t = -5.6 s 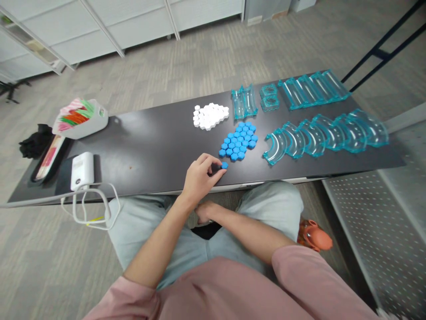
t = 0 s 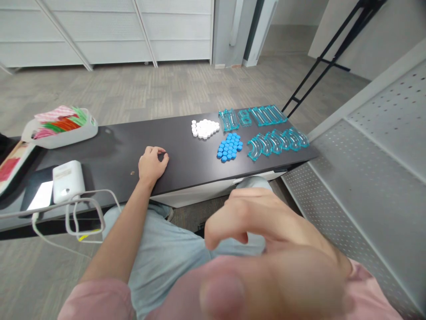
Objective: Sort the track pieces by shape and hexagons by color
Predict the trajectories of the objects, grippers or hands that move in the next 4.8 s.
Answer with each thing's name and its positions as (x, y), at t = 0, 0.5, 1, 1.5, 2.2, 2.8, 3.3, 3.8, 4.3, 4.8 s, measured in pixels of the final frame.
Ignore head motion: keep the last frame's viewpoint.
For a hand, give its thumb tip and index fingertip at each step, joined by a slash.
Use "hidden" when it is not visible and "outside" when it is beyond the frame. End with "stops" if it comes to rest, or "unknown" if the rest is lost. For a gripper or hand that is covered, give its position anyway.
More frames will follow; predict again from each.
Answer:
pile of blue hexagons: (230, 147) (230, 147) (230, 147) (230, 147) (230, 147) (233, 144) (204, 152) (176, 145) stops
pile of white hexagons: (205, 129) (205, 129) (205, 129) (205, 129) (205, 129) (205, 129) (205, 129) (205, 129) (201, 129) (190, 140)
left hand: (165, 155)/(164, 153) (164, 155)/(163, 154) (164, 155)/(161, 155) (164, 155)/(162, 156) (168, 155)/(163, 154) (243, 150)/(239, 136) (210, 158)/(211, 146) (181, 151)/(181, 140) (178, 154)/(170, 138) (178, 154)/(177, 143)

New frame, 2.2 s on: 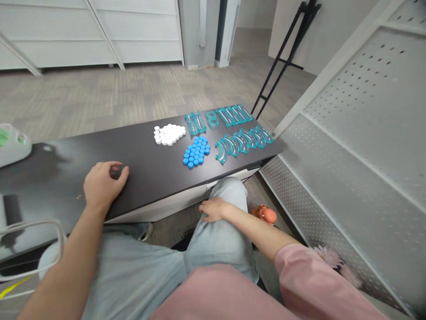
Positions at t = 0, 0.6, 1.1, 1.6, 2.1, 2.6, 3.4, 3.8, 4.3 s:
pile of blue hexagons: (196, 151) (202, 147) (171, 159) (139, 155) (137, 157) (138, 155) (139, 156) (136, 156) (130, 159)
pile of white hexagons: (169, 134) (169, 134) (169, 134) (169, 134) (166, 135) (153, 149) (154, 154) (156, 155) (159, 157)
left hand: (126, 169)/(121, 168) (212, 152)/(208, 138) (177, 165)/(178, 151) (144, 161)/(144, 149) (141, 165)/(130, 149) (141, 165)/(139, 153) (163, 166)/(153, 148) (156, 164)/(151, 150) (134, 163)/(128, 153)
right hand: (203, 223)/(202, 214) (202, 224)/(201, 216) (199, 224)/(196, 222) (188, 151)/(194, 138) (165, 139)/(169, 128) (150, 153)/(151, 147) (143, 149)/(146, 144) (150, 136)/(151, 129) (157, 147)/(160, 141)

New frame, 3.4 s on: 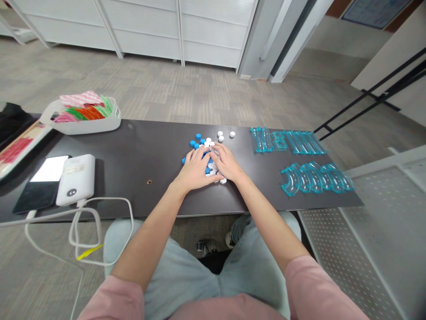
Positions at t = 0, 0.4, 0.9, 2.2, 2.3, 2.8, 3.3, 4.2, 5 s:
pile of blue hexagons: (200, 157) (198, 157) (191, 157) (186, 165) (185, 164) (185, 161) (178, 171) stops
pile of white hexagons: (215, 160) (215, 161) (215, 163) (198, 159) (196, 159) (192, 160) (189, 161) stops
left hand: (221, 176)/(215, 153) (216, 171)/(213, 155) (195, 163)/(191, 151) (178, 156)/(172, 146) (180, 156)/(174, 147) (199, 171)/(193, 153) (167, 149)/(163, 154) (163, 156)/(165, 154) (171, 150)/(176, 146)
right hand: (209, 153)/(207, 147) (215, 141)/(215, 133) (219, 153)/(219, 147) (190, 158)/(186, 148) (186, 157)/(181, 148) (199, 144)/(197, 139) (196, 152)/(194, 147) (191, 152)/(189, 148) (184, 170)/(184, 166)

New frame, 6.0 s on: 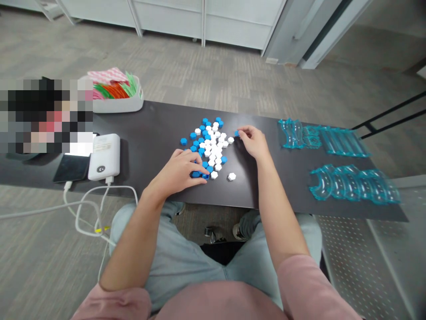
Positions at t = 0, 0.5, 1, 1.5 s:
left hand: (206, 179)/(207, 177) (210, 175)/(207, 178) (212, 170)/(208, 173) (206, 155)/(209, 151)
right hand: (236, 131)/(235, 132) (235, 129)/(234, 133) (213, 147)/(211, 139) (210, 151)/(205, 144)

